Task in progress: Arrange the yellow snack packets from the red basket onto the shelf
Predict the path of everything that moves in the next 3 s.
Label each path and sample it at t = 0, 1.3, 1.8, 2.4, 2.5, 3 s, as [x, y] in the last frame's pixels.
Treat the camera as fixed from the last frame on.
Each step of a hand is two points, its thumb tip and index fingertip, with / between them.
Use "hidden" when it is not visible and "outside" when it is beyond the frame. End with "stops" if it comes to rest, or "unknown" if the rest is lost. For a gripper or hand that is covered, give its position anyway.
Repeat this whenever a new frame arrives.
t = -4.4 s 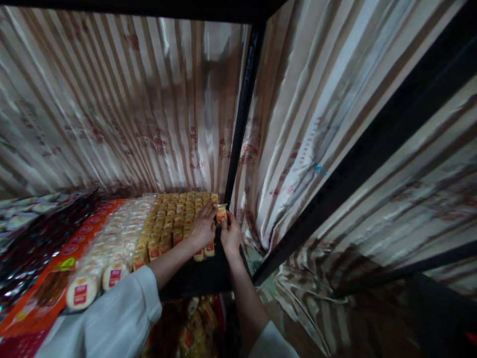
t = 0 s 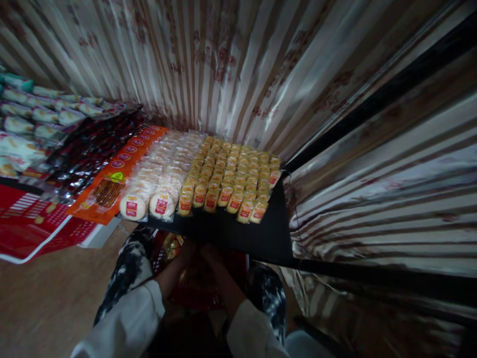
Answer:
yellow snack packet: hidden [207, 264] [237, 254] [291, 200] [290, 197] [279, 186]

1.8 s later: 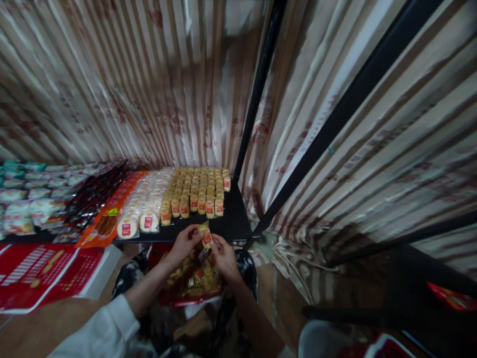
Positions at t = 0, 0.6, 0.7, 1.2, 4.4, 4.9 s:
yellow snack packet: [206, 236] [234, 191] [234, 190] [231, 187] [227, 188] [227, 188]
left hand: [205, 233]/[204, 228] [231, 191]/[233, 185] [232, 189]/[234, 185] [229, 183]/[229, 182] [186, 282]/[191, 277] unknown
right hand: [210, 240]/[207, 236] [236, 201]/[240, 191] [236, 199]/[240, 191] [234, 196]/[234, 188] [187, 283]/[186, 277] [182, 279]/[184, 277]

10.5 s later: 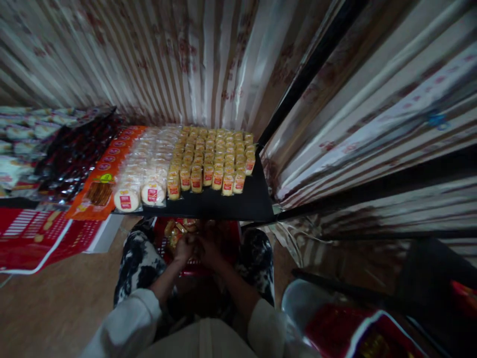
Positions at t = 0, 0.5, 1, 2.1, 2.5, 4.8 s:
yellow snack packet: hidden [202, 238] [229, 214] [251, 170] stops
left hand: [196, 240]/[195, 236] [200, 238]/[200, 227] [225, 223]/[221, 205] [256, 191]/[253, 183] [255, 196]/[252, 185] unknown
right hand: [198, 247]/[192, 236] [208, 242]/[203, 234] [235, 222]/[232, 211] [255, 176]/[253, 173] [253, 176]/[253, 175] unknown

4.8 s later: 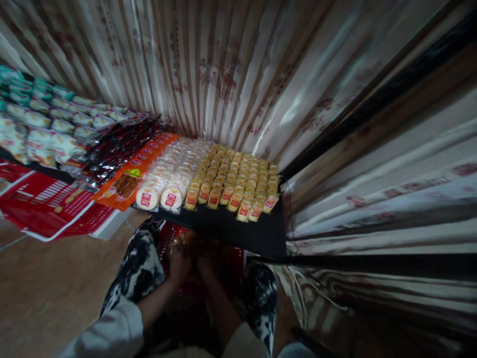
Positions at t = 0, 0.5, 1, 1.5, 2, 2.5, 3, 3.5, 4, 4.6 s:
yellow snack packet: hidden [199, 250] [213, 255] [246, 246] [274, 220] [272, 210] [268, 210] stops

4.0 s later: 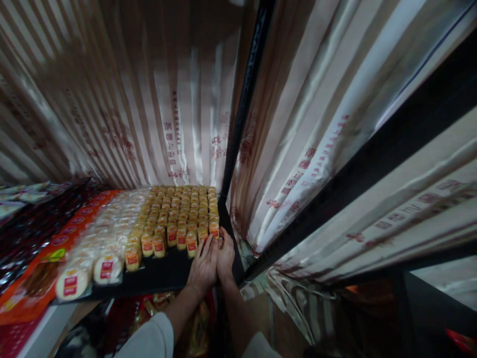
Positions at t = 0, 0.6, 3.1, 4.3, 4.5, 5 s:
left hand: [215, 259]/[219, 241] [215, 260]/[220, 244] [221, 262]/[219, 244] [196, 338]/[202, 311] unknown
right hand: [220, 240]/[221, 228] [222, 220]/[220, 215] [228, 198]/[218, 195] [194, 327]/[194, 311] [171, 344]/[166, 335] outside

